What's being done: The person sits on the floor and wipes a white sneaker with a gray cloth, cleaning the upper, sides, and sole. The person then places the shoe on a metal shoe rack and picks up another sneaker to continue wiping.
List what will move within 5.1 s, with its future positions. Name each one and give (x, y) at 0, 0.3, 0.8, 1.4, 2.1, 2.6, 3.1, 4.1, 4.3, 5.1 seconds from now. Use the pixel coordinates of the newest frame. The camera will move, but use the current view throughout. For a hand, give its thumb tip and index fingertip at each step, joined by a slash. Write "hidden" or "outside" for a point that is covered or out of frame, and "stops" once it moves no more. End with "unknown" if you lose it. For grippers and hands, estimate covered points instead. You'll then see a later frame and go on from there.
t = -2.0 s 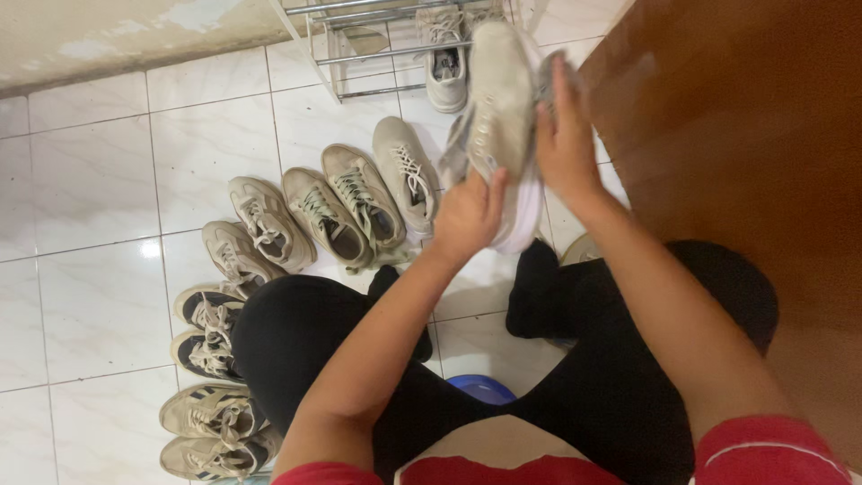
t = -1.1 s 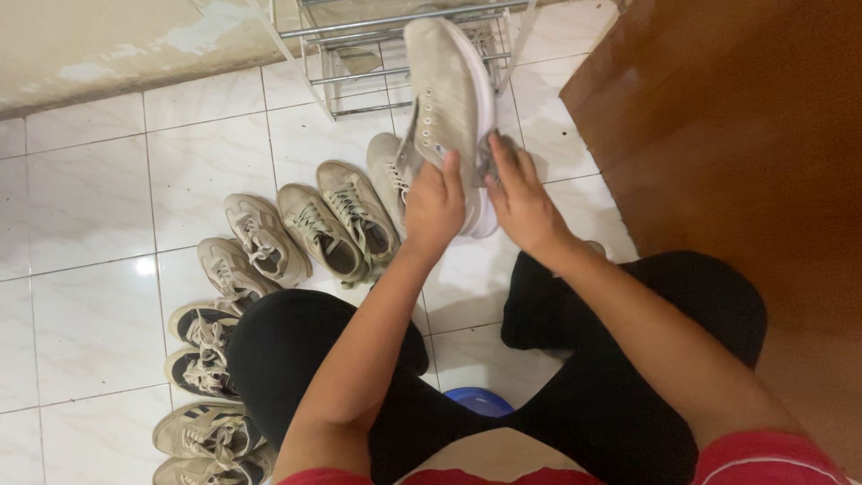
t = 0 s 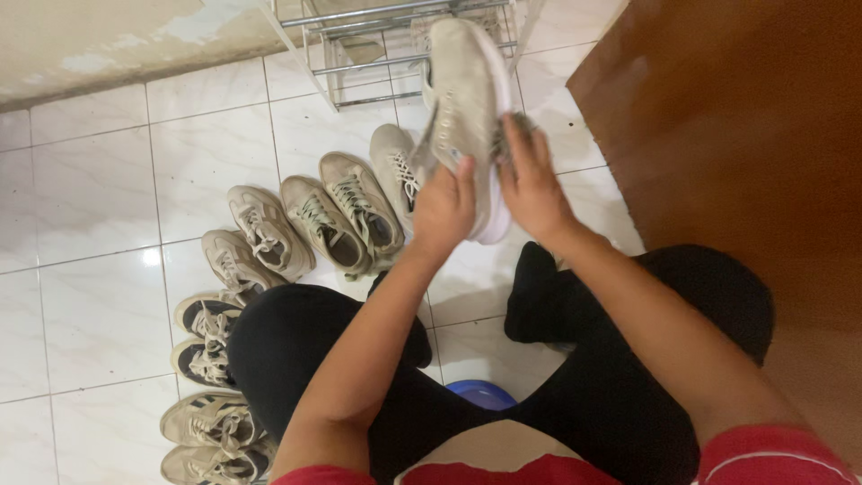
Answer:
off-white sneaker with white sole: (467, 128) (510, 154) (433, 111) (501, 143) (434, 114) (474, 138) (424, 129) (413, 124) (428, 124) (429, 123)
gray cloth: (512, 135) (559, 94) (482, 164) (551, 98) (485, 153) (511, 132) (479, 163) (468, 168) (484, 157) (477, 170)
left hand: (467, 161)/(466, 164) (505, 196)/(492, 192) (428, 143)/(429, 144) (494, 184)/(487, 182) (434, 148)/(437, 146) (475, 167)/(463, 175) (417, 146)/(428, 155) (393, 130)/(407, 124) (429, 146)/(436, 144) (425, 142)/(429, 161)
right hand: (502, 163)/(507, 113) (548, 112)/(560, 71) (474, 207)/(475, 159) (538, 118)/(553, 71) (477, 189)/(477, 139) (504, 159)/(516, 111) (471, 207)/(472, 157) (467, 214)/(463, 163) (481, 187)/(483, 136) (473, 209)/(473, 161)

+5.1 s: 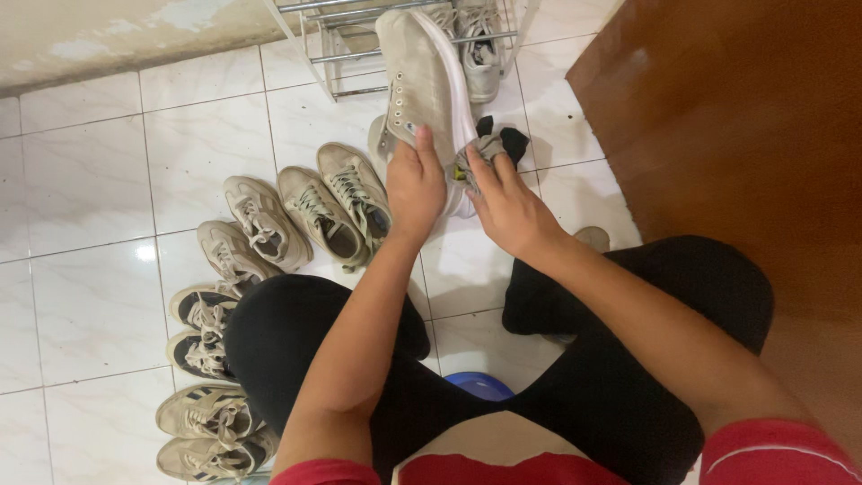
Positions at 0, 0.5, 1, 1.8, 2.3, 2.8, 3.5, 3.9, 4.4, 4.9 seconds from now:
off-white sneaker with white sole: (428, 110) (503, 139) (434, 99) (532, 111) (476, 171) (491, 207) (477, 206) (476, 203) (474, 194) (459, 192)
gray cloth: (477, 159) (555, 90) (482, 154) (572, 156) (521, 161) (528, 103) (511, 118) (501, 113) (504, 139) (498, 114)
left hand: (424, 130)/(428, 150) (506, 186)/(491, 187) (433, 136)/(430, 132) (518, 196)/(490, 190) (475, 139)/(417, 101) (511, 171)/(476, 134) (494, 156)/(467, 124) (494, 161)/(469, 126) (498, 166)/(473, 121) (493, 173)/(463, 117)
right hand: (473, 199)/(473, 150) (547, 109)/(570, 59) (479, 188)/(483, 136) (559, 108)/(568, 86) (481, 175)/(504, 125) (526, 123)/(523, 86) (506, 141)/(507, 103) (502, 135)/(495, 104) (509, 137)/(499, 114) (497, 149)/(492, 113)

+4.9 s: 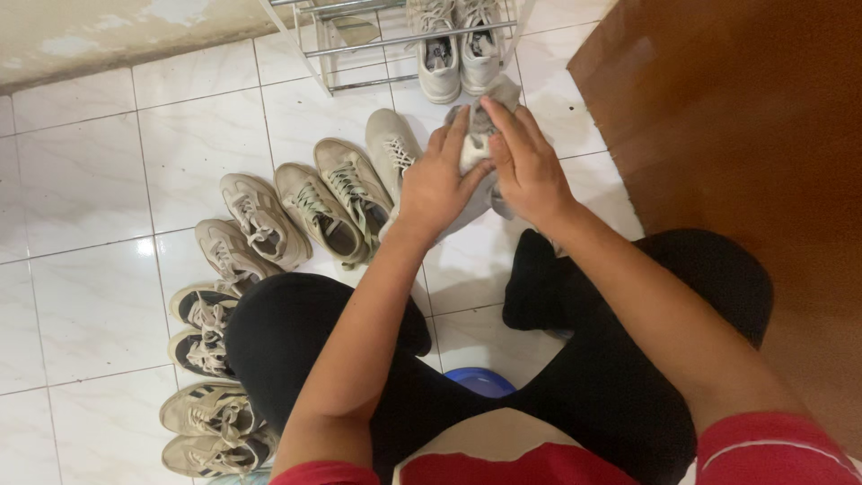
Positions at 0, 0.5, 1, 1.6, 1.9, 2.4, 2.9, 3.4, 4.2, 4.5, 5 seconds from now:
off-white sneaker with white sole: (458, 186) (460, 193) (437, 185) (464, 167) (488, 160) (443, 195) (488, 191) (443, 166) (488, 193) (487, 203) (469, 185)
gray cloth: (496, 105) (504, 113) (490, 122) (515, 168) (529, 135) (479, 191) (524, 91) (463, 141) (497, 95) (493, 96) (468, 137)
left hand: (492, 166)/(461, 109) (483, 150)/(453, 105) (487, 176)/(467, 129) (498, 204)/(476, 152) (481, 190)/(455, 132) (426, 140)/(427, 151) (487, 151)/(447, 142) (401, 106)/(409, 109) (464, 128)/(451, 105) (460, 137)/(458, 114) (430, 112)/(431, 109)
right hand: (495, 142)/(489, 104) (491, 152)/(492, 102) (496, 135)/(487, 102) (516, 139)/(493, 152) (506, 148)/(520, 125) (474, 222)/(467, 173) (508, 124)/(528, 66) (476, 201)/(450, 162) (491, 155)/(484, 109) (492, 152)/(482, 108) (491, 186)/(458, 152)

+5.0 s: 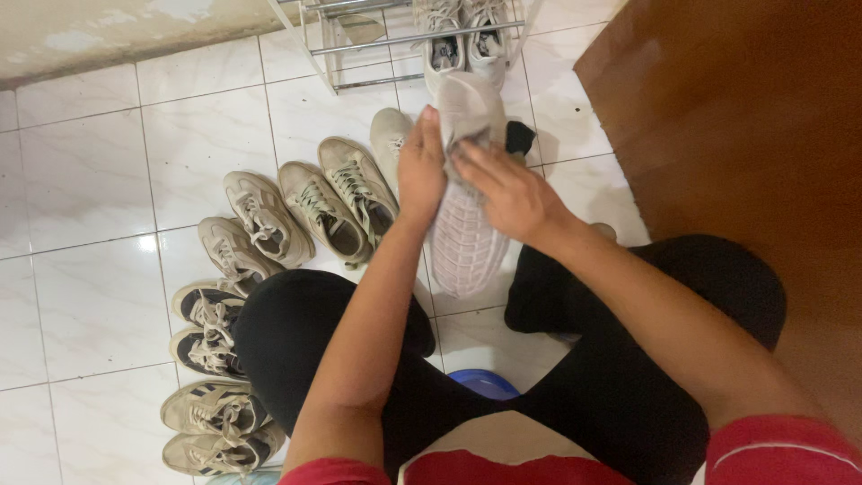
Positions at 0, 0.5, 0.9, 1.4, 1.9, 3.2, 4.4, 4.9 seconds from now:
off-white sneaker with white sole: (469, 186) (485, 209) (478, 191) (483, 193) (452, 173) (486, 211) (464, 187) (487, 193)
gray cloth: (469, 137) (497, 116) (471, 109) (487, 108) (472, 147) (509, 124) (469, 156) (530, 118)
left hand: (430, 112)/(432, 109) (461, 141)/(463, 124) (453, 123)/(434, 107) (459, 130)/(441, 108) (406, 111)/(397, 100) (499, 155)/(474, 119) (440, 116)/(422, 99) (469, 133)/(454, 110)
right hand: (491, 187)/(458, 153) (514, 136)/(498, 88) (483, 180)/(467, 134) (477, 151)/(470, 111) (472, 184)/(463, 146) (502, 133)/(502, 104) (477, 179)/(466, 150) (523, 118)/(529, 83)

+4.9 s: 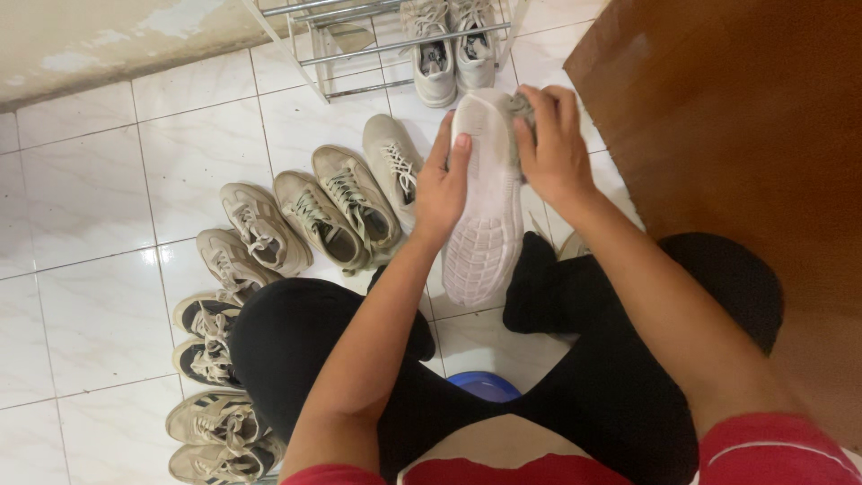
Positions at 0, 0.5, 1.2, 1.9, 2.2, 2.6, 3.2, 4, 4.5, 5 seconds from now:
off-white sneaker with white sole: (483, 199) (464, 188) (469, 195) (476, 197) (473, 198) (477, 198) (490, 206) (485, 202) (445, 177) (486, 200)
gray cloth: (523, 124) (482, 141) (467, 178) (482, 150) (471, 157) (495, 134) (517, 115) (501, 123) (462, 180) (523, 113)
left hand: (463, 140)/(449, 118) (431, 126)/(420, 109) (428, 132)/(434, 117) (447, 127)/(431, 117) (440, 127)/(427, 115) (457, 131)/(438, 117) (473, 136)/(449, 109) (463, 135)/(444, 111) (402, 113)/(392, 102) (469, 133)/(451, 107)
right hand: (516, 124)/(520, 91) (480, 158)/(468, 139) (477, 200)/(464, 178) (486, 174)/(476, 143) (481, 175)/(469, 150) (495, 161)/(486, 128) (516, 131)/(526, 93) (503, 146)/(503, 116) (479, 202)/(457, 177) (520, 122)/(527, 90)

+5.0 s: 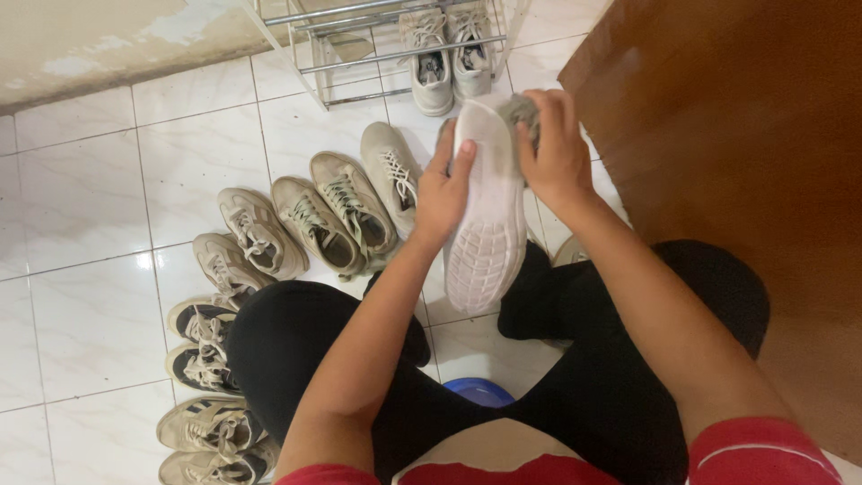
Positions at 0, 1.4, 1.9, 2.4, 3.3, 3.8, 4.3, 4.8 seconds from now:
off-white sneaker with white sole: (486, 206) (484, 161) (458, 147) (492, 177) (476, 152) (419, 127) (488, 165) (448, 143)
gray cloth: (523, 121) (524, 119) (476, 150) (503, 121) (495, 126) (459, 198) (509, 127) (461, 192)
left hand: (470, 140)/(452, 114) (472, 159)/(463, 153) (439, 146)/(432, 146) (469, 176)/(455, 165) (449, 148)/(445, 144) (387, 134)/(386, 135) (468, 170)/(455, 160) (414, 156)/(416, 137)
right hand: (520, 130)/(527, 99) (517, 125)/(532, 94) (485, 177)/(474, 135) (502, 137)/(504, 97) (491, 142)/(492, 110) (480, 207)/(445, 177) (500, 139)/(508, 109) (480, 206)/(451, 177)

